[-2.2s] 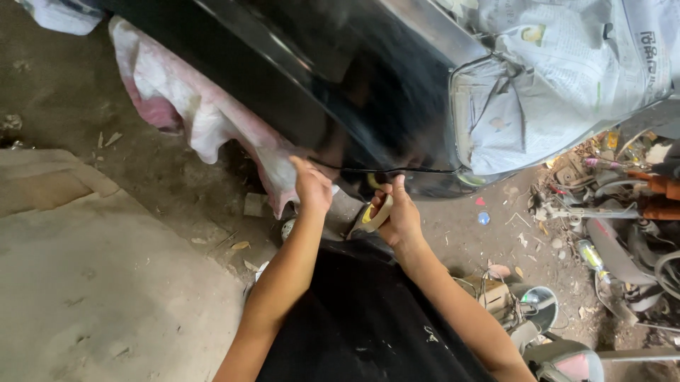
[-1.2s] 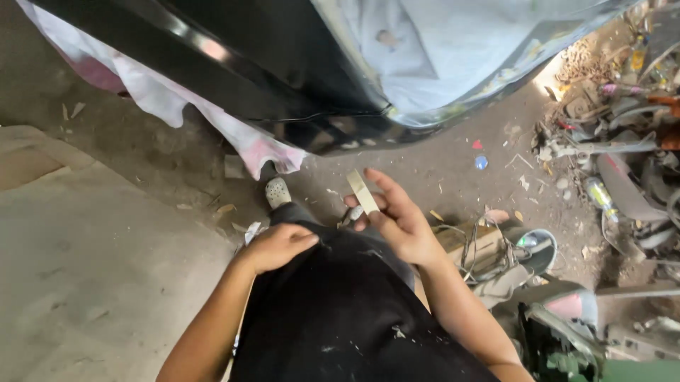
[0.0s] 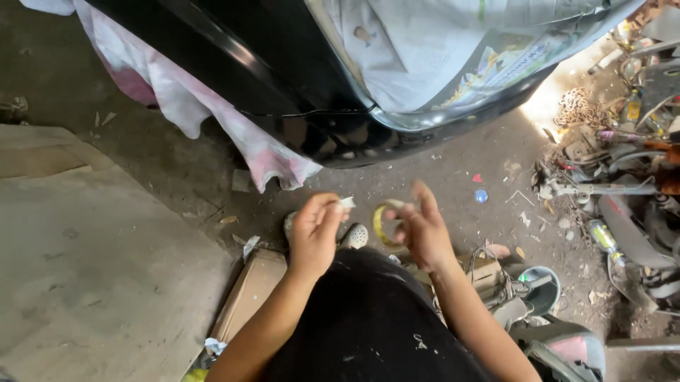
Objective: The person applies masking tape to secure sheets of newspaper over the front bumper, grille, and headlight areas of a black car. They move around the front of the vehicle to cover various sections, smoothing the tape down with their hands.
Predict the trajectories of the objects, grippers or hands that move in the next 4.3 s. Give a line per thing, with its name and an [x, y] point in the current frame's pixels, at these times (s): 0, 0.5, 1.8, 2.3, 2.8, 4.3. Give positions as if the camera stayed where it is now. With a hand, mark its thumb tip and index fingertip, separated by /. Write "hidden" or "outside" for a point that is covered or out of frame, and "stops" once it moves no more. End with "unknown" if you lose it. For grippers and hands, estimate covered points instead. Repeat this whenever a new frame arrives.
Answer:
roll of masking tape: [389, 224] [390, 183] [385, 209] [372, 213] [402, 204] [536, 91]
small piece of masking tape: [347, 203] [361, 202] hidden [374, 112] [374, 112] hidden
left hand: [333, 204]/[337, 202] [350, 194]/[348, 185] [395, 148]/[376, 98] [397, 142]/[392, 105] [400, 142]/[396, 114] [479, 161]/[472, 134]
right hand: [411, 205]/[411, 196] [372, 206]/[370, 204] [385, 209]/[392, 187] [379, 207]/[385, 188] [406, 209]/[415, 191] [503, 84]/[505, 86]

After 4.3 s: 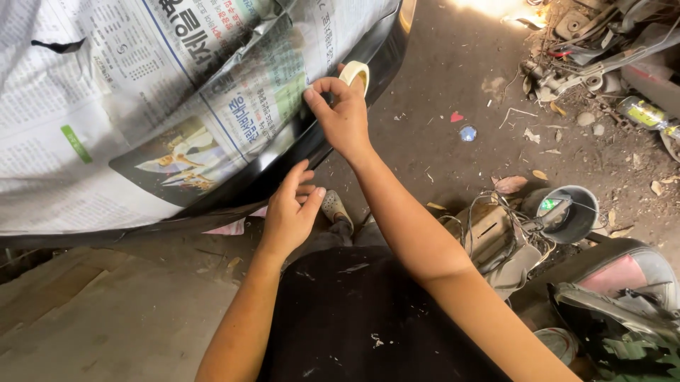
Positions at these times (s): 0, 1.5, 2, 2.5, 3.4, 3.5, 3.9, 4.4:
roll of masking tape: [354, 79] [505, 53] outside outside outside outside outside outside
left hand: [321, 191]/[306, 162] [495, 63]/[495, 58] outside outside outside outside outside outside
right hand: [309, 94]/[316, 92] [507, 75]/[506, 39] outside outside [493, 2]/[493, 2] [492, 4]/[492, 3] outside/[488, 2] outside

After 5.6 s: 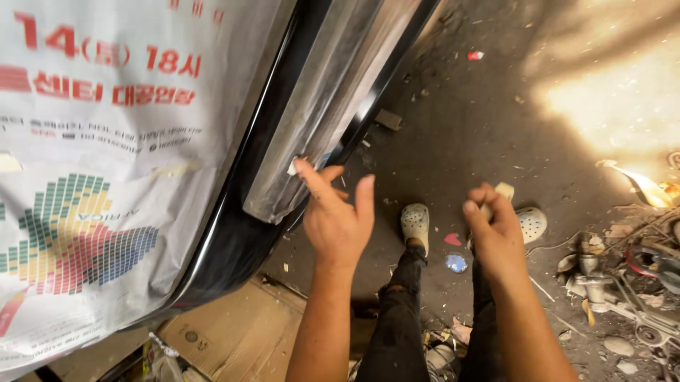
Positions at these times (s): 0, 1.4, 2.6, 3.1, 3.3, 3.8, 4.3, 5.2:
roll of masking tape: [498, 198] [627, 241] outside outside outside outside outside outside
left hand: [373, 181]/[297, 161] [340, 164]/[261, 181] outside unknown
right hand: [468, 207]/[472, 196] [634, 242]/[631, 217] outside outside outside outside outside outside

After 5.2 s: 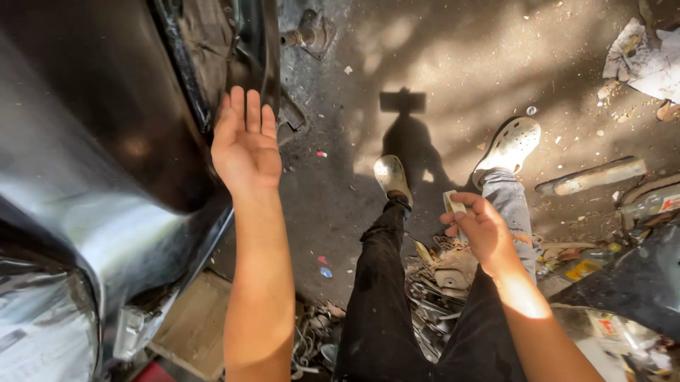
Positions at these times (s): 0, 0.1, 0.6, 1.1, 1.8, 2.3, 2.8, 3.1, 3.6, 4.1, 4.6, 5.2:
roll of masking tape: [455, 208] [473, 211] [524, 182] [525, 186] [543, 170] [589, 106] [519, 11] outside outside outside outside outside
left hand: [235, 111]/[229, 94] [242, 103]/[235, 88] [241, 93]/[226, 75] [234, 93]/[231, 72] [257, 104]/[262, 98] [361, 84]/[353, 80] [267, 46]/[226, 31] [403, 97]/[388, 84] [556, 152]/[522, 136] [540, 153]/[513, 147] outside outside
right hand: [459, 214]/[453, 198] [476, 212]/[468, 196] [525, 183]/[517, 170] [526, 186]/[518, 173] [545, 168]/[536, 151] [597, 105]/[591, 83] [530, 10]/outside [525, 1]/outside outside outside outside outside

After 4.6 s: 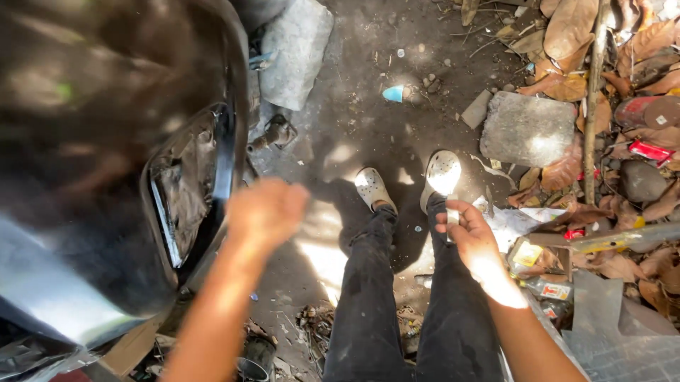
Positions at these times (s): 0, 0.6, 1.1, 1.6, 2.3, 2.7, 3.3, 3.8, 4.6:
roll of masking tape: [452, 220] [457, 140] [439, 117] [409, 24] outside outside outside outside outside
left hand: [304, 201]/[287, 194] [231, 53]/outside [244, 129]/[243, 113] [230, 66]/[224, 36] [187, 31]/outside [233, 35]/[211, 7] outside outside outside
right hand: [452, 228]/[448, 206] [454, 156]/[453, 137] [439, 124]/[439, 109] [408, 37]/[408, 16] outside outside outside outside outside

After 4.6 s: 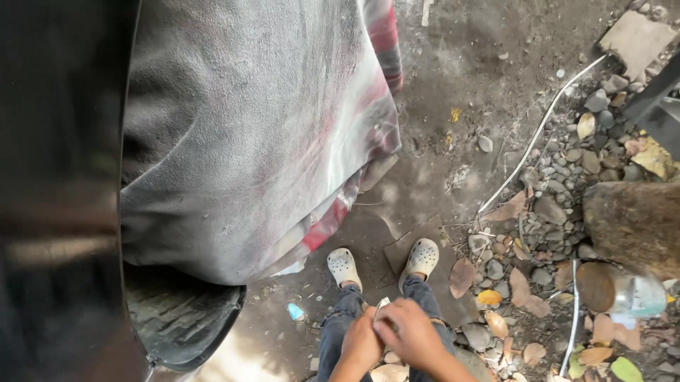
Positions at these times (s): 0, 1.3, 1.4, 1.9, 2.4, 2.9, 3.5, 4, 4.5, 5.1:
roll of masking tape: [381, 309] [377, 308] [375, 309] [380, 306] [385, 303] [384, 309] [361, 363] hidden hidden hidden
left hand: [384, 326]/[379, 317] [393, 335]/[387, 315] [394, 336]/[388, 314] [401, 328]/[391, 308] [409, 331]/[398, 306] [408, 328]/[399, 312] [388, 378]/[379, 356] outside outside outside
right hand: [379, 325]/[380, 314] [390, 326]/[375, 313] [390, 325]/[374, 311] [395, 320]/[378, 306] [401, 317]/[383, 303] [397, 327]/[379, 314] outside outside outside outside

